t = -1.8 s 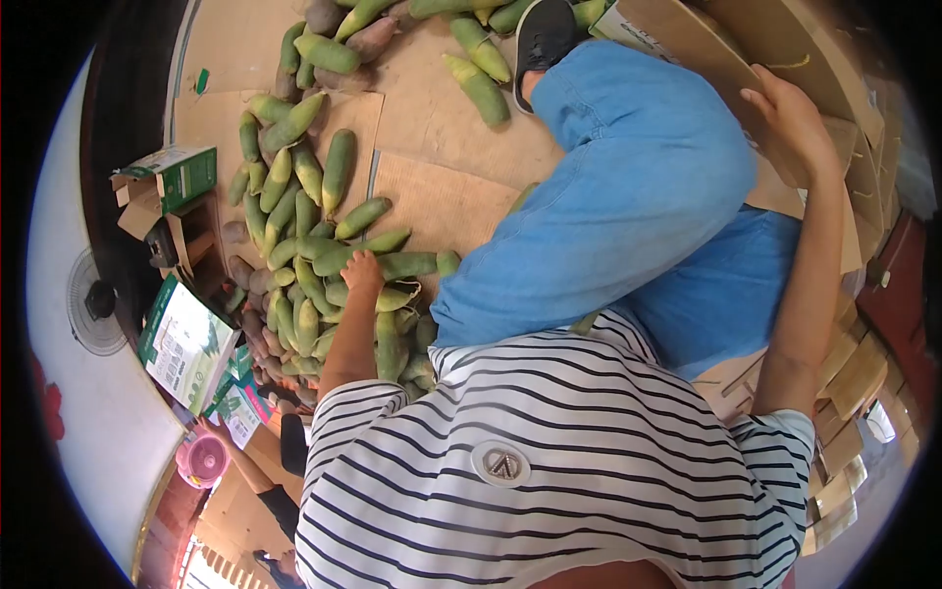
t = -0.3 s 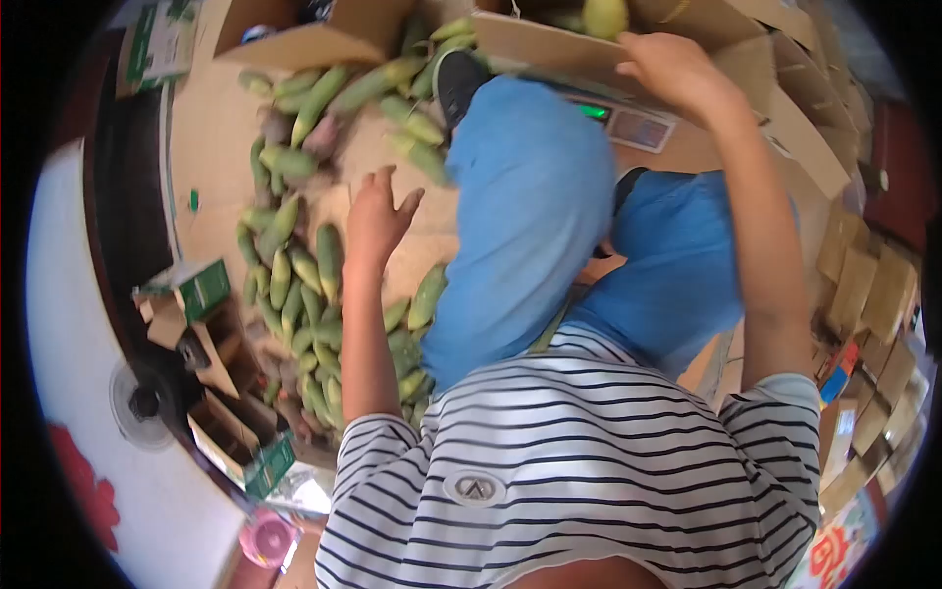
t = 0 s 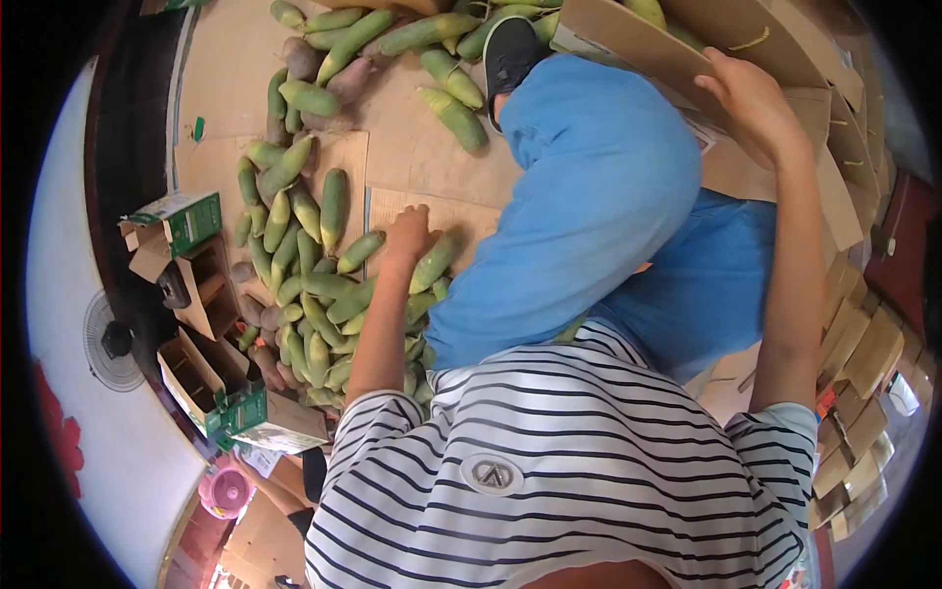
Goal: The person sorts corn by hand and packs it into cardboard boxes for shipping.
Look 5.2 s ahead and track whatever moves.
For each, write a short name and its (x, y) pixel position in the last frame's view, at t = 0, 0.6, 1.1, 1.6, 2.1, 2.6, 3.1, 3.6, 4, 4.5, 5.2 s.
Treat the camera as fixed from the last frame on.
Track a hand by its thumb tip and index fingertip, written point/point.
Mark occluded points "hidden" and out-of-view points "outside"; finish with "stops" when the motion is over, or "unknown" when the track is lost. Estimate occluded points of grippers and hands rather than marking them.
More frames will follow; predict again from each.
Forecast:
cardboard box with yellow rope handles: (692, 52) (700, 41) (714, 40) (701, 45) (678, 35) (682, 21) (709, 29) (709, 36) (696, 33) (710, 30) (741, 50)
thick green radish: (434, 261) (433, 210) outside (687, 36) stops
green radish with yellow tip: (453, 118) (453, 118) (453, 118) (453, 118) (453, 118) (452, 113) (443, 59) (465, 155) (465, 155) (461, 148) (805, 31)
left hand: (438, 234)/(423, 213) (446, 225)/(422, 212) outside (438, 179)/(425, 170) (463, 157)/(446, 156) (482, 129)/(474, 142) (449, 103)/(437, 95) (508, 41)/(486, 23) (455, 169)/(438, 175) (460, 148)/(470, 161) (727, 29)/outside

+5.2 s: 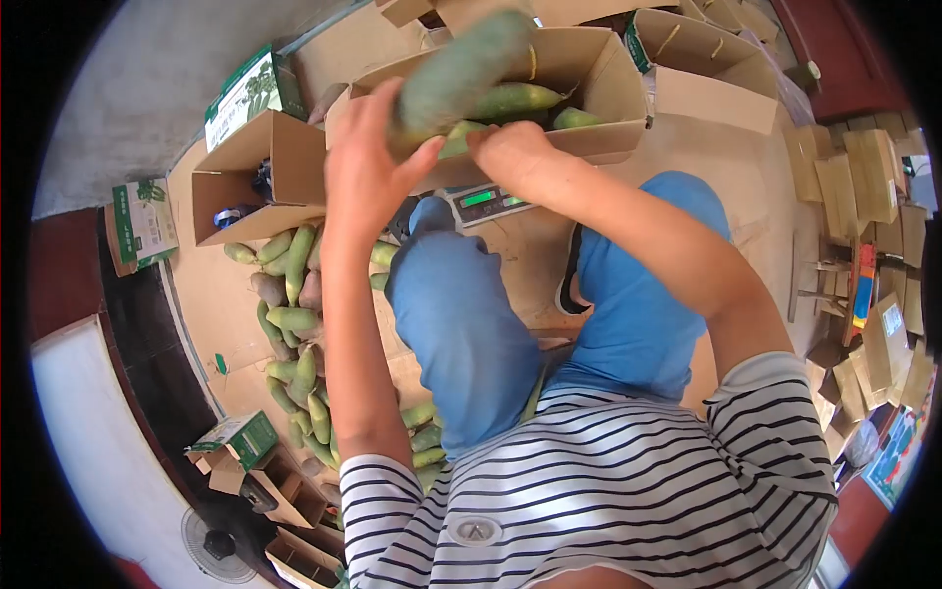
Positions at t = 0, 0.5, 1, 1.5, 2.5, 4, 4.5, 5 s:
cardboard box with yellow rope handles: (500, 103) (546, 106) (509, 123) (501, 112) (529, 97) (538, 101) (501, 104) (516, 100)
green radish with yellow tip: (464, 74) (550, 105) (523, 114) (517, 111) (576, 95) (584, 98) (557, 108) (557, 108)
left hand: (431, 142)/(397, 84) (520, 80)/(478, 24) (463, 165)/(449, 140) (461, 170)/(455, 156) (467, 173)/(455, 153) (466, 178)/(463, 149) (475, 169)/(465, 148) (484, 171)/(478, 153)
right hand: (494, 158)/(487, 147) (492, 144)/(499, 140) (501, 125)/(507, 118) (521, 95)/(520, 90) (559, 37)/(566, 39) (473, 91)/(478, 80) (565, 17)/(563, 10) (530, 46)/(525, 41)

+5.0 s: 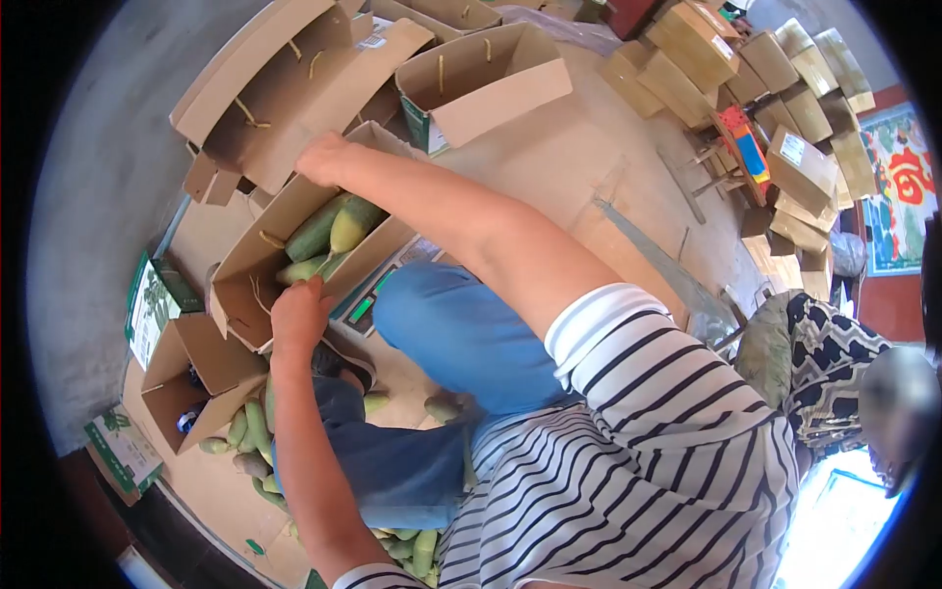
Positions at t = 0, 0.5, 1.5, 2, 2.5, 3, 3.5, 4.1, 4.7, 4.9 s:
cardboard box with yellow rope handles: (316, 236) (434, 229) (663, 223) (663, 223) (663, 223) hidden hidden hidden hidden hidden
cardboard box with yellow rope handles: (483, 82) (483, 82) (483, 82) (485, 91) (544, 173) (367, 181) (285, 268) (296, 257) (292, 260) (303, 258)
left hand: (328, 301)/(316, 291) (399, 286)/(400, 283) (410, 271)/(397, 255) (382, 290)/(368, 273) (390, 296)/(386, 288) (397, 291)/(388, 273) (370, 256)/(353, 248) (334, 255)/(314, 236) (262, 335)/(245, 317) (263, 415)/(263, 412)
right hand: (315, 174)/(311, 170) (461, 169)/(461, 160) (623, 163)/(615, 149) (480, 121)/(476, 118) (567, 209)/(567, 191) (435, 212)/(421, 203) (332, 275)/(291, 265) (323, 274)/(304, 255) (330, 256)/(322, 236) (321, 268)/(313, 251)

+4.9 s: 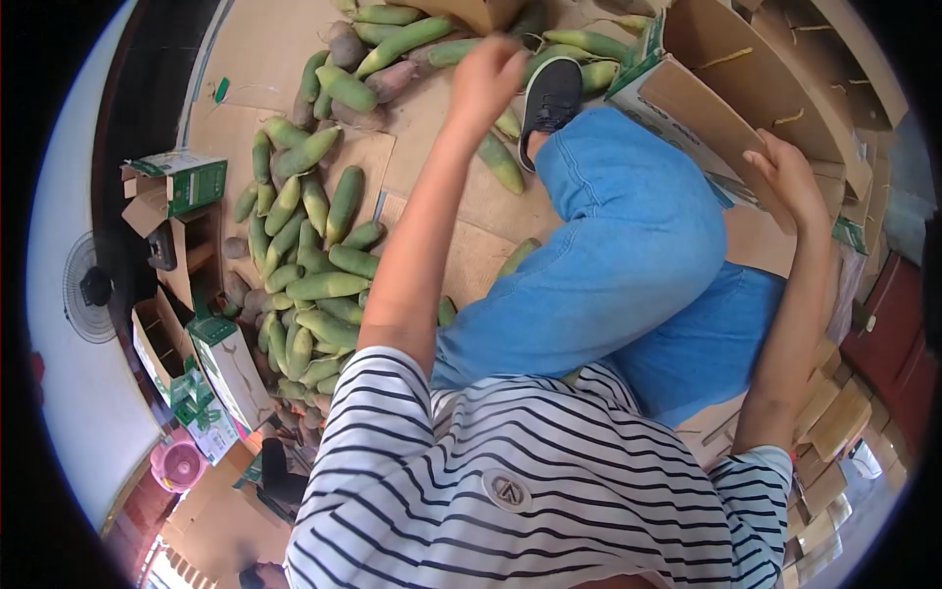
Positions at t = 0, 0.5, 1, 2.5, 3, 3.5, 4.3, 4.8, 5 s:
cardboard box with yellow rope handles: (729, 110) (716, 91) (763, 99) (709, 110) (705, 106) (736, 106) (766, 128) (715, 115) (719, 112)
green radish: (500, 162) (490, 149) (489, 140) hidden hidden hidden (712, 108) stops
long green radish: (327, 286) (327, 286) (327, 286) (327, 286) (329, 284) (393, 208) (472, 115) stops
left hand: (521, 57)/(516, 54) (503, 157)/(491, 168) (494, 155)/(494, 154) (343, 279)/(339, 273) (338, 292)/(338, 270) (407, 220)/(382, 208) (530, 130)/(518, 123) (429, 301)/(402, 290) (434, 296)/(410, 284)
right hand: (750, 155)/(755, 137) (750, 154)/(756, 141) (752, 156)/(759, 140) (745, 157)/(749, 134) (748, 154)/(754, 132) (744, 163)/(748, 141) (747, 174)/(752, 153) (743, 162)/(743, 144) (740, 162)/(741, 144)

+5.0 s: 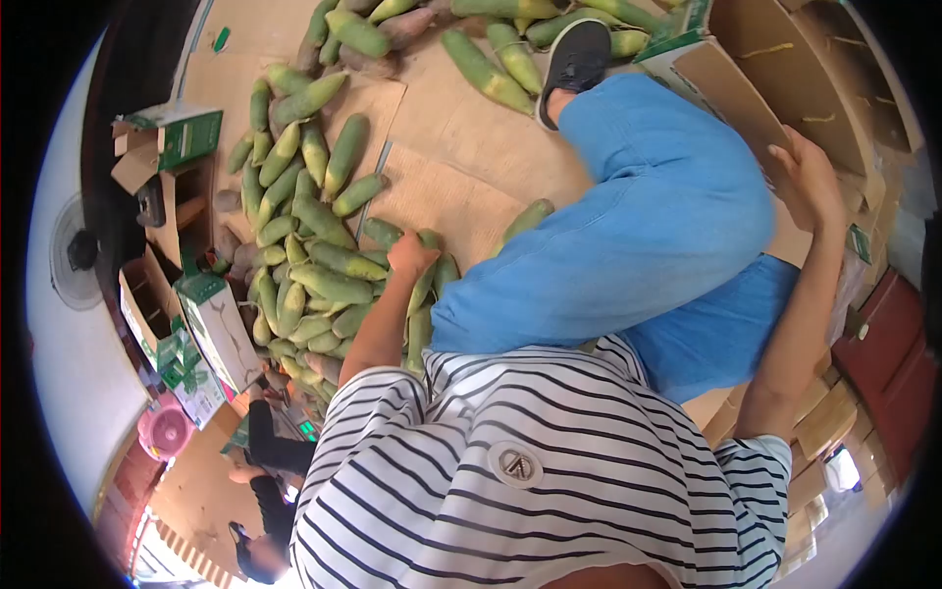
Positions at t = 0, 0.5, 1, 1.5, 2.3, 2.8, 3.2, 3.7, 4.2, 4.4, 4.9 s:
cardboard box with yellow rope handles: hidden (831, 351) (831, 351) (831, 351) (831, 351) (831, 351) (831, 351) (790, 339) (846, 274) (873, 234) hidden
cardboard box with yellow rope handles: (765, 96) (781, 108) (781, 113) (783, 107) (783, 106) (782, 111) (783, 116) (783, 116) (783, 116) (783, 116) (766, 83)
green radish: (422, 274) outside (700, 35) (761, 85) (761, 85) hidden hidden hidden hidden hidden hidden
green radish: (418, 333) (411, 324) (404, 315) (397, 307) outside (774, 87) (774, 87) (774, 87) (774, 87) (774, 87) hidden
left hand: (437, 252)/(412, 239) outside (599, 92)/(584, 66) (404, 274)/(397, 262) (667, 7)/outside (774, 267)/(804, 237) (772, 242)/(786, 214) (778, 240)/(792, 210) (778, 240)/(795, 214) (757, 226)/(768, 212) (721, 242)/(737, 223)
right hand: (774, 149)/(775, 131) (777, 153)/(783, 145) (778, 161)/(785, 151) (782, 154)/(789, 142) (780, 155)/(785, 147) (779, 152)/(785, 145) (845, 274)/(847, 271) (777, 334)/(781, 331) (815, 259)/(823, 250) (852, 248)/(860, 234) (785, 142)/(799, 123)

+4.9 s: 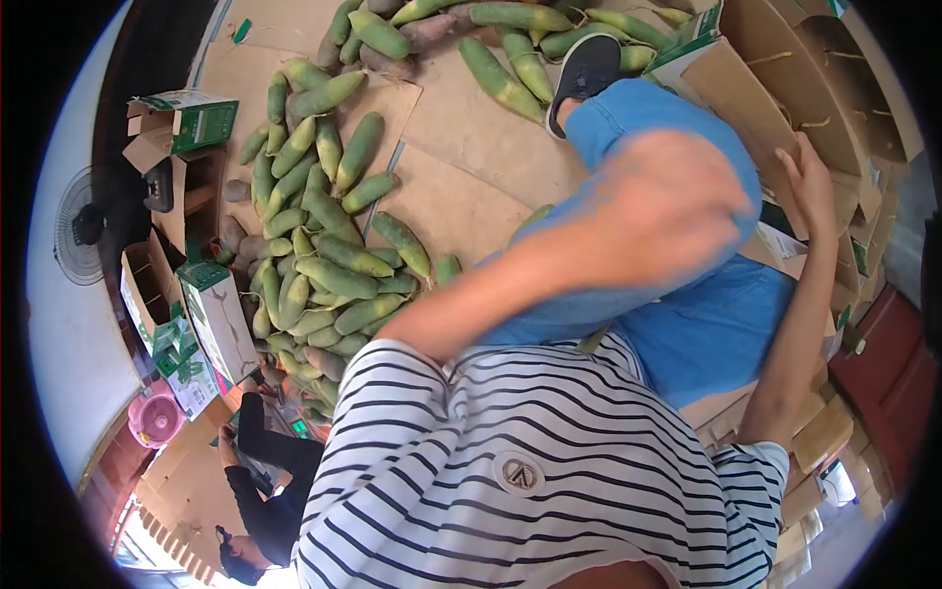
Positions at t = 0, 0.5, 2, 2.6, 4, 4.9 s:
cardboard box with yellow rope handles: (765, 96) (765, 100) (779, 122) (778, 119) (787, 129) (774, 146)
green radish: (353, 258) (354, 256) (768, 86) stops
green radish: (402, 243) (402, 243) (402, 243) (435, 221) (800, 123) (800, 123)
left hand: (721, 220)/(734, 202) (362, 282)/(369, 254) (565, 76)/(551, 67) (446, 230)/(427, 212) (511, 187)/(509, 176) (416, 224)/(401, 215)

